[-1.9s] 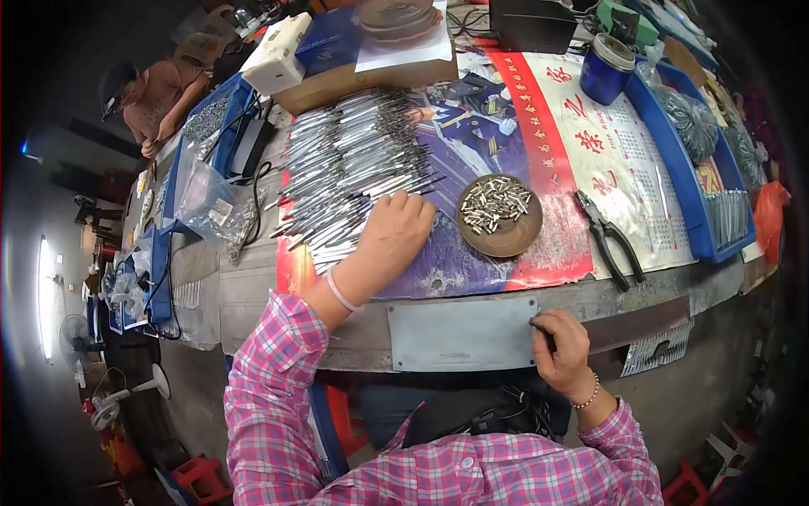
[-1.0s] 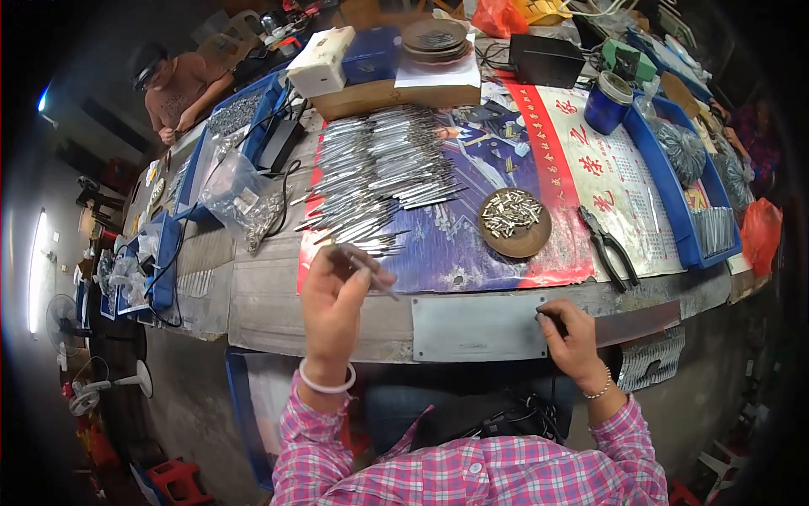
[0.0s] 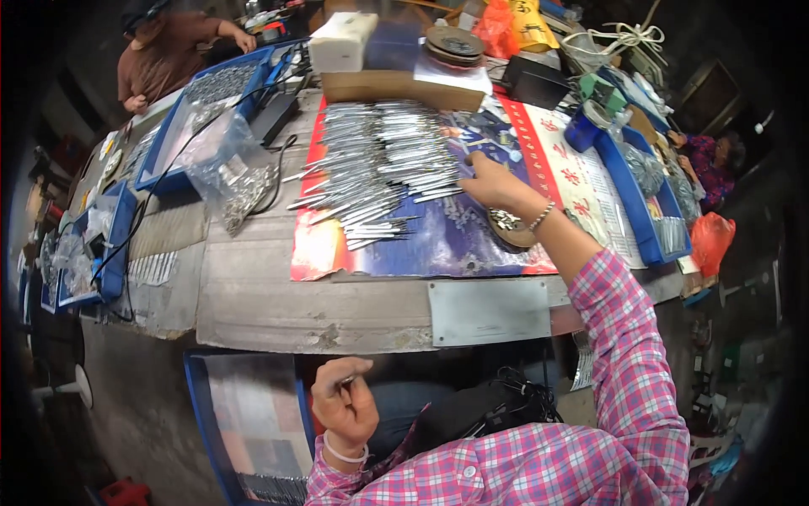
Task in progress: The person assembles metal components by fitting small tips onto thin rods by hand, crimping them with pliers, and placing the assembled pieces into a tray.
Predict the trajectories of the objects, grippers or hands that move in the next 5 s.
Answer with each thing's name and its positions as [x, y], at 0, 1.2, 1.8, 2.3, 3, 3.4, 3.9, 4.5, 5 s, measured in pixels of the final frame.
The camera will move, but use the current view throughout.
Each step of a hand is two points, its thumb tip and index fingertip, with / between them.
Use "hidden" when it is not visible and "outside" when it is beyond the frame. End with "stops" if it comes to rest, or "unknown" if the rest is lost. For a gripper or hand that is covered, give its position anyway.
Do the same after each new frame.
thin silver metal rod: [346, 381] [369, 375] [377, 380] [451, 379] [448, 395] [454, 385] [462, 355] [477, 327] [504, 337]
small metal tip: hidden hidden hidden hidden hidden hidden [532, 262] [500, 333] [519, 317]
left hand: [354, 373]/[351, 366] [364, 374]/[361, 363] [378, 380]/[373, 372] [449, 376]/[450, 365] [452, 394]/[456, 383] [458, 386]/[459, 374] [473, 358]/[467, 342] [493, 328]/[486, 330] [507, 339]/[511, 340]
right hand: [463, 182]/[473, 164] [449, 195]/[456, 184] [470, 175]/[469, 168] [501, 318]/[496, 305] [521, 223]/[521, 219] [513, 222]/[513, 217] [525, 264]/[528, 253] [507, 341]/[511, 325] [526, 317]/[520, 317]

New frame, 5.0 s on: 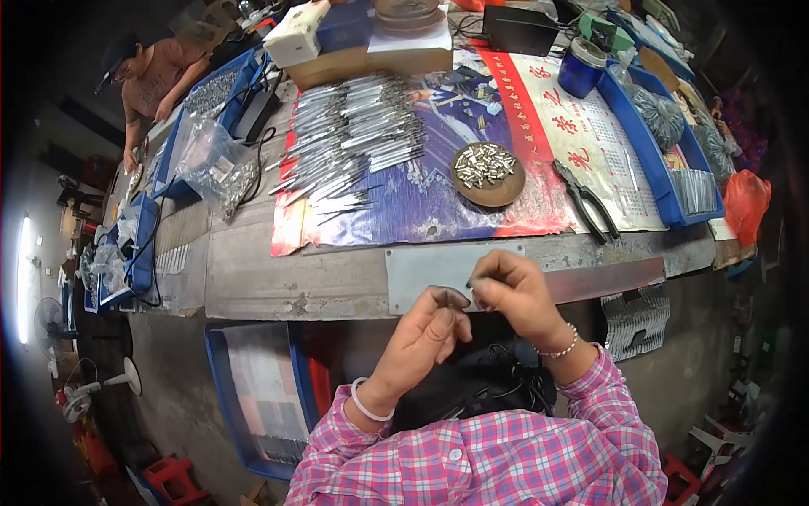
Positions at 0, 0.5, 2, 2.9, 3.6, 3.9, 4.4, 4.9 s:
thin silver metal rod: [450, 307] [456, 333] [447, 359] [437, 324] [446, 338] [449, 344] [446, 338] hidden
small metal tip: [470, 285] [466, 304] [460, 338] hidden [452, 328] [451, 327] [447, 323] hidden
left hand: [450, 310]/[462, 310] [452, 327]/[456, 328] [444, 345]/[463, 347] [444, 319]/[438, 316] unknown
right hand: [477, 285]/[474, 285] [478, 287]/[474, 293] [459, 342]/[461, 340] [447, 307]/[453, 311] [458, 321]/[455, 324] [459, 325]/[458, 326] [454, 315]/[455, 321] [445, 310]/[450, 311]

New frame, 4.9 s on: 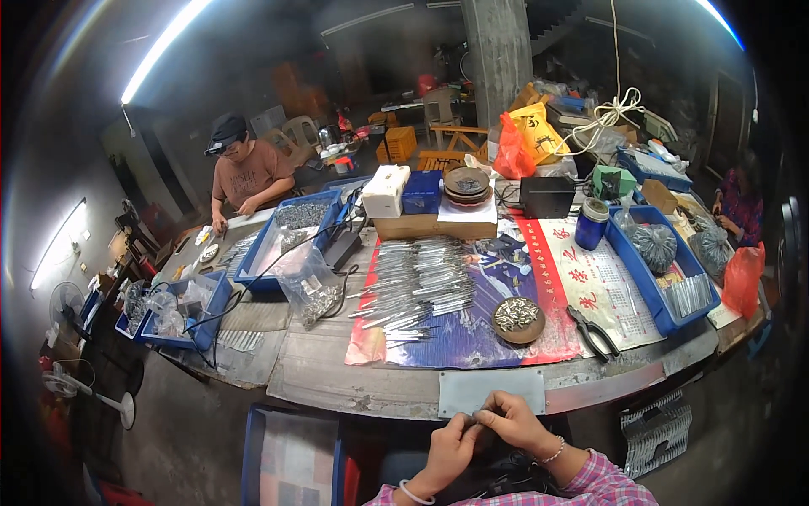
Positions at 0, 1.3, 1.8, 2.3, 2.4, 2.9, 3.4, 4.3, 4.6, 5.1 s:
left hand: [476, 425]/[477, 425] [454, 440]/[456, 440] stops
right hand: [481, 413]/[484, 416] [536, 363]/[535, 366] stops

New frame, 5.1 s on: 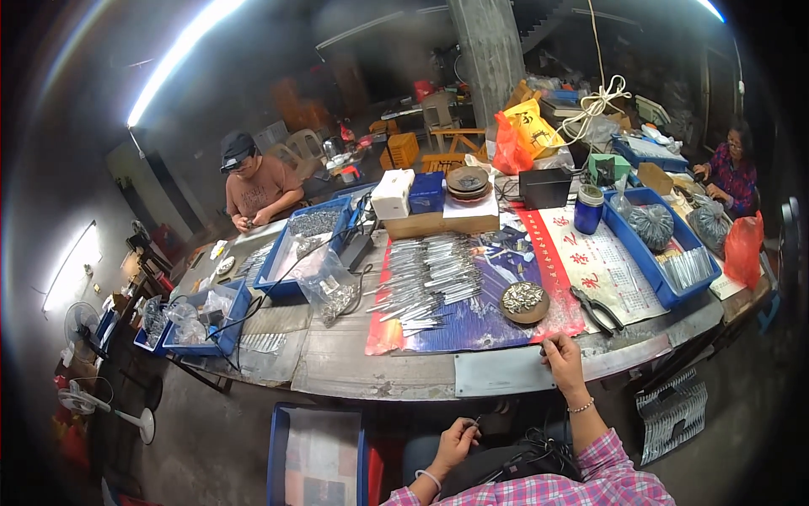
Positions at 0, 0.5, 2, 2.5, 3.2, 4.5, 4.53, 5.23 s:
thin silver metal rod: [475, 424] [466, 425] [487, 410] [484, 414] [490, 418] [492, 411] [494, 412] [507, 378]
left hand: [474, 427]/[476, 426] [466, 428]/[469, 426] [484, 403]/[494, 408] [488, 411]/[495, 413] [489, 417]/[499, 421] [488, 403]/[499, 415] [490, 404]/[501, 415] [512, 379]/[516, 373]
right hand: [546, 341]/[544, 346] [539, 343]/[537, 344] [490, 390]/[488, 391] [490, 399]/[487, 403] [488, 403]/[491, 405] [494, 389]/[492, 392] [495, 390]/[493, 393] [505, 394]/[496, 399]

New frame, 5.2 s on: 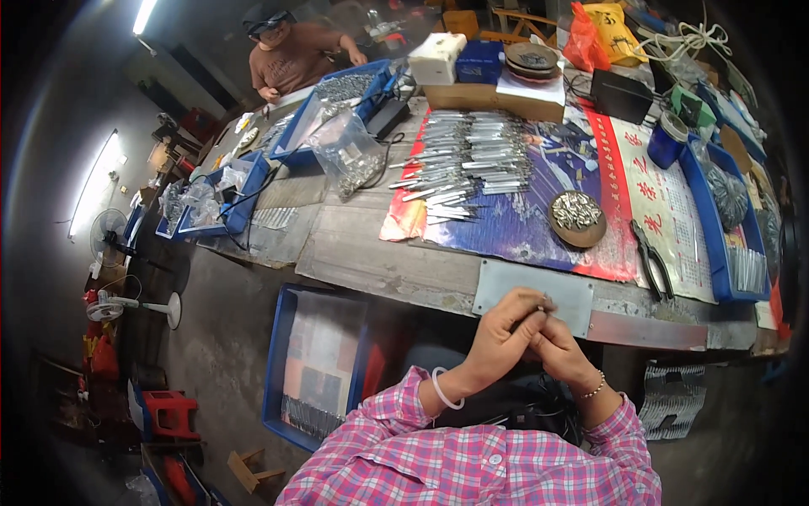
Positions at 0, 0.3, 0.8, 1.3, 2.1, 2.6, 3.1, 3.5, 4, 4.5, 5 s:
thin silver metal rod: [536, 314] [518, 310] [515, 327] [512, 328] [512, 300] [502, 294] [500, 315] [519, 350] [516, 327] [517, 348] [514, 345]
small metal tip: hidden hidden hidden hidden hidden hidden [504, 291] [529, 323] stops
left hand: [541, 320]/[548, 312] [525, 310]/[525, 302] [512, 299]/[519, 309] [510, 299]/[518, 312] [517, 297]/[519, 297] [507, 287]/[513, 292] [503, 303]/[512, 308] [520, 325]/[534, 344] [520, 325]/[521, 324] [520, 332]/[531, 351] [516, 334]/[526, 352]
right hand: [527, 331]/[515, 334] [515, 331]/[509, 324] [510, 335]/[514, 357] [504, 339]/[508, 361] [504, 320]/[507, 327] [498, 310]/[499, 330] [515, 321]/[513, 312] [534, 311]/[531, 313] [527, 310]/[528, 312] [542, 312]/[538, 314] [545, 303]/[539, 306]

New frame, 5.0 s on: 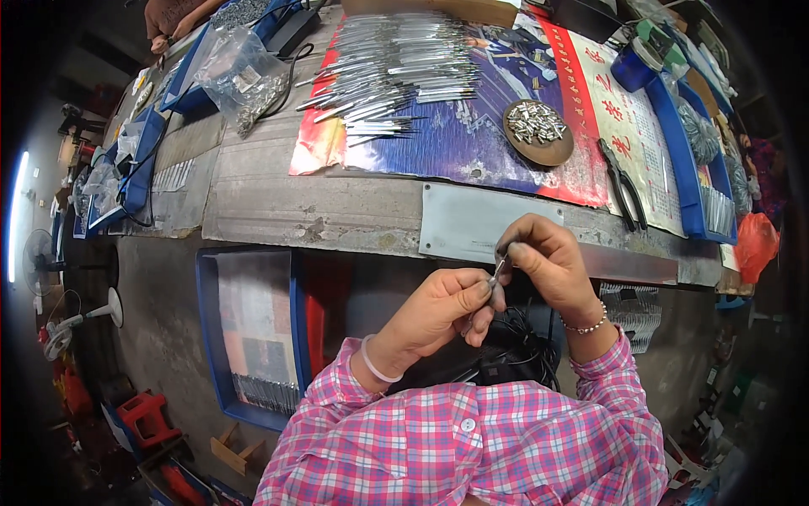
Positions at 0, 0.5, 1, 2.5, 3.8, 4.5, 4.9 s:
thin silver metal rod: [484, 297] [488, 310] [477, 303] [474, 304] [468, 311] [480, 289] [487, 282]
small metal tip: [498, 268] [504, 285] [489, 279] [487, 279] [497, 300] [493, 262] [500, 249]
black pliers: [622, 182] [622, 182] [622, 182] [622, 182] [622, 182] [621, 176] [577, 244]
left hand: [486, 283]/[498, 303] [492, 295]/[501, 319] [478, 291]/[488, 314] [473, 292]/[488, 312] [474, 303]/[481, 317] [483, 280]/[501, 282] [493, 264]/[507, 274]
right hand: [520, 243]/[512, 246] [514, 269]/[513, 270] [518, 236]/[511, 240] [503, 249]/[500, 256] [513, 292]/[510, 288] [614, 182]/[630, 176] [595, 280]/[571, 262]

